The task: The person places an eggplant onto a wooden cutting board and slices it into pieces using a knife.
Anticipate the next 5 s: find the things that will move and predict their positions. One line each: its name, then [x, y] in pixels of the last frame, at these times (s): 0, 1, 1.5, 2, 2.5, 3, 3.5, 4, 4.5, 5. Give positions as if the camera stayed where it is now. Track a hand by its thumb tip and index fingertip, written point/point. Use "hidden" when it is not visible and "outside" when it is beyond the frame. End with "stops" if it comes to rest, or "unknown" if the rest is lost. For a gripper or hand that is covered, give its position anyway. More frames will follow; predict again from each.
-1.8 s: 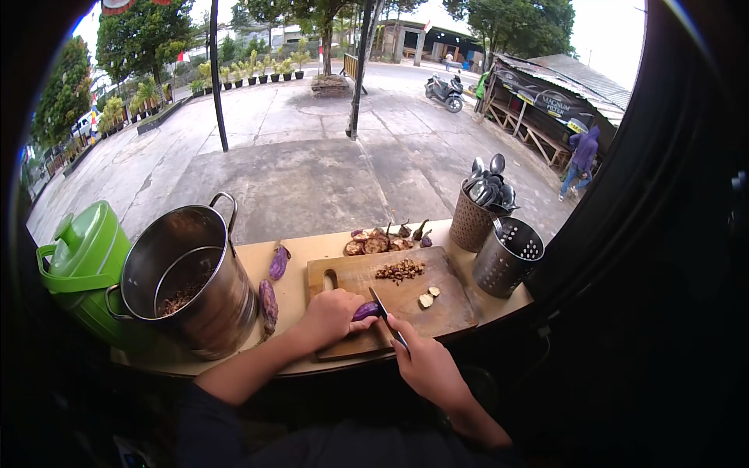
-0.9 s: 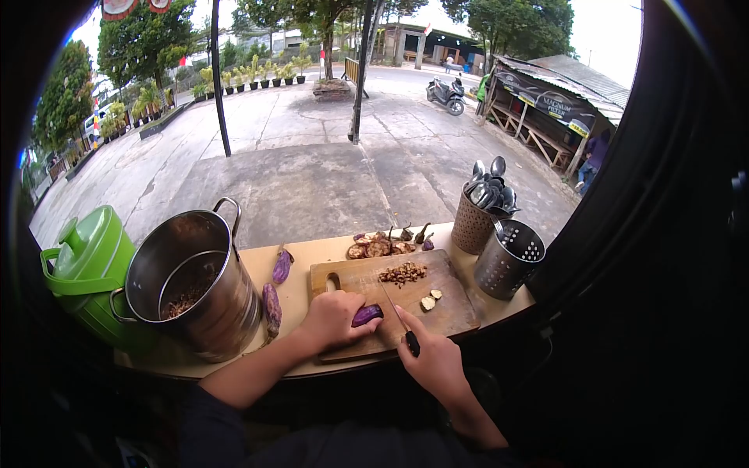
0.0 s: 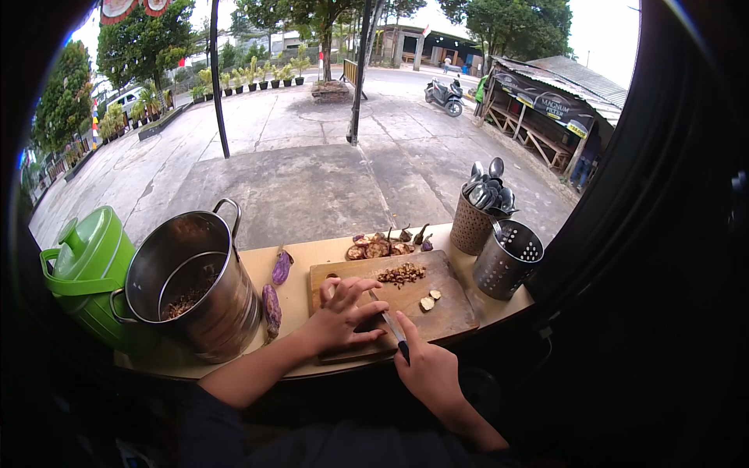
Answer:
black-handled knife: [390, 322] [390, 326] [386, 318] [382, 313] [381, 314] [384, 321] [417, 312] [406, 322] [388, 327] [381, 315]
round eggplant slice: hidden [386, 309] [386, 309] [386, 309] [386, 309] [386, 309] [427, 302] stops
left hand: [379, 334]/[384, 306] [372, 322]/[354, 313] [372, 323]/[357, 314] [374, 324]/[360, 313] [376, 322]/[363, 313] [374, 319]/[357, 313] stops
right hand: [398, 354]/[402, 312] [400, 361]/[398, 330] [395, 349]/[394, 319] [389, 339]/[390, 314] [388, 340]/[388, 320] [392, 347]/[393, 326] [419, 333]/[422, 307] [413, 348]/[417, 320] [397, 363]/[393, 327] [389, 341]/[386, 314]

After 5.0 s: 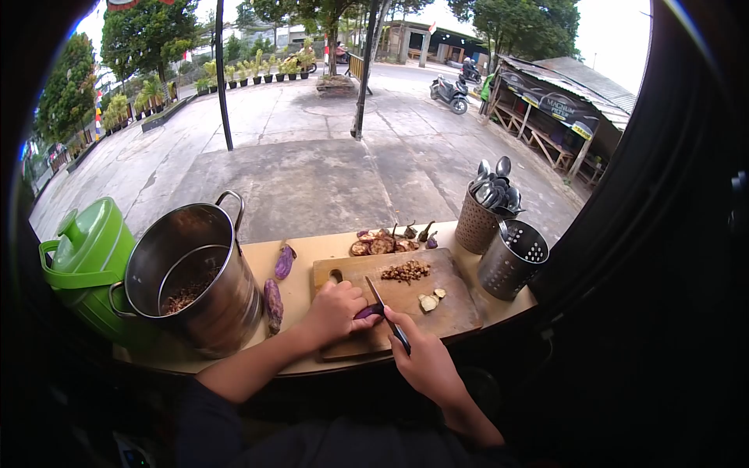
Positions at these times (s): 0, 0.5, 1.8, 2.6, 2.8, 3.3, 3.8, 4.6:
black-handled knife: [385, 312] [386, 317] [406, 326] [420, 322] [397, 331] [393, 328] [382, 308] [384, 314]
right hand: [392, 339]/[391, 312] [394, 346]/[393, 320] [415, 351]/[414, 321] [423, 353]/[427, 309] [404, 367]/[401, 324] [398, 358]/[397, 325] [387, 332]/[386, 303] [389, 338]/[389, 314]

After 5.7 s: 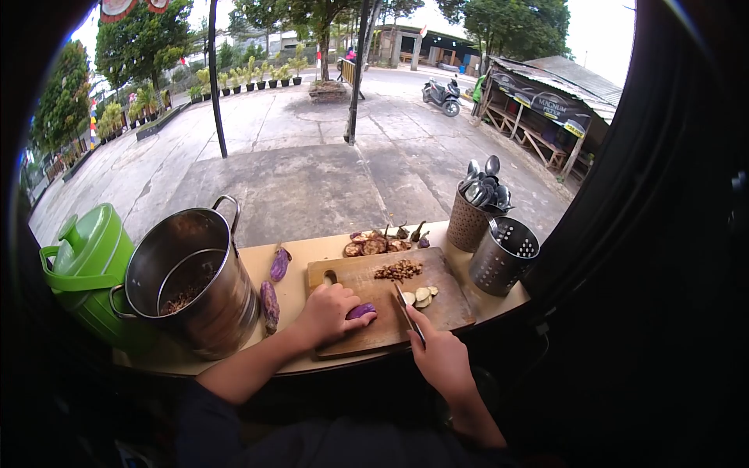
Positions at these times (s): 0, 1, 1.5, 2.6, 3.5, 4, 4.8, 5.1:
black-handled knife: [408, 314] [388, 326] [373, 304] [380, 323] [391, 329] [393, 326] [386, 318] [378, 305]
right hand: [411, 334]/[412, 308] [394, 356]/[392, 328] [378, 329]/[377, 302] [388, 346]/[389, 328] [400, 354]/[398, 332] [400, 357]/[400, 331] [393, 346]/[392, 318] [382, 331]/[382, 307]

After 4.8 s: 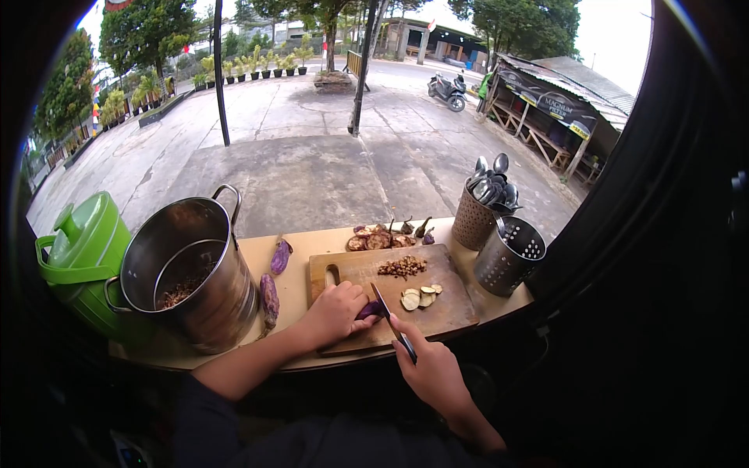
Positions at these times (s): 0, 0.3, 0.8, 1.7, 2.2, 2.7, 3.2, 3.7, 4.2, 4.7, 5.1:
black-handled knife: [390, 317] [382, 303] [388, 321] [386, 323] [419, 310] [410, 315] [391, 325] [385, 314] stops
right hand: [396, 346]/[396, 317] [385, 330]/[386, 305] [392, 351]/[394, 323] [392, 347]/[393, 320] [422, 334]/[426, 305] [413, 344]/[418, 304] [399, 361]/[397, 320] [391, 348]/[388, 308] stops

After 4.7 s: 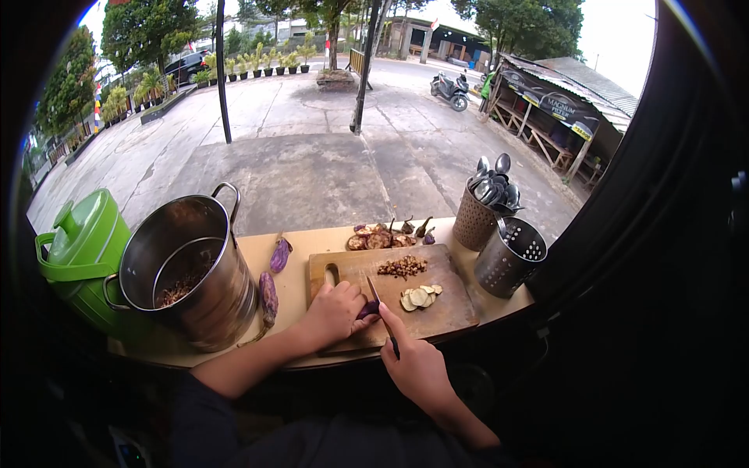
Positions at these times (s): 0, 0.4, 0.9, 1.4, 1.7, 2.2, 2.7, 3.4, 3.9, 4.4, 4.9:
black-handled knife: [382, 310] [382, 315] [382, 318] [382, 319] [384, 325] [408, 321] [408, 316] [391, 325] [383, 312] stops
right hand: [386, 345]/[385, 304] [388, 348]/[386, 308] [388, 348]/[387, 312] [387, 348]/[385, 313] [393, 353]/[389, 322] [414, 346]/[415, 310] [415, 344]/[420, 302] [398, 360]/[395, 320] [388, 348]/[385, 309] [388, 348]/[386, 312] [387, 341]/[385, 309]

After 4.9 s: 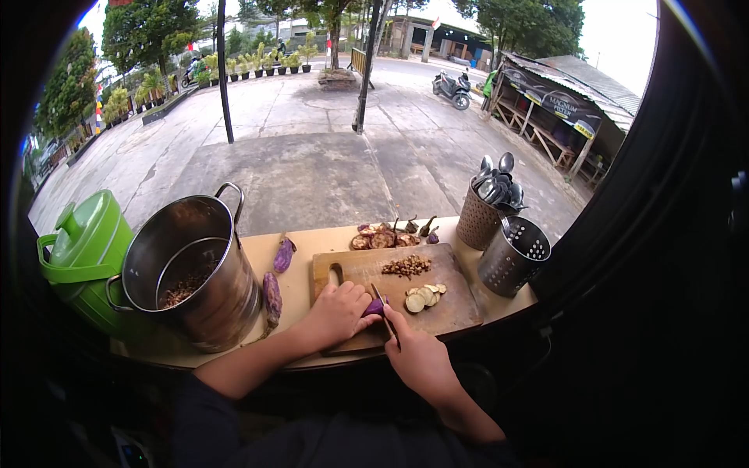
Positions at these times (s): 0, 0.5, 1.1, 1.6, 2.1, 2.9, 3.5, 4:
black-handled knife: [385, 314] [389, 320] [396, 320] [409, 333] [396, 326] [387, 310] [377, 291] [387, 310]
right hand: [391, 341]/[389, 309] [394, 345]/[392, 314] [404, 343]/[402, 312] [410, 355]/[411, 322] [401, 358]/[401, 322] [390, 338]/[391, 307] [381, 319]/[381, 292] [394, 341]/[394, 309]

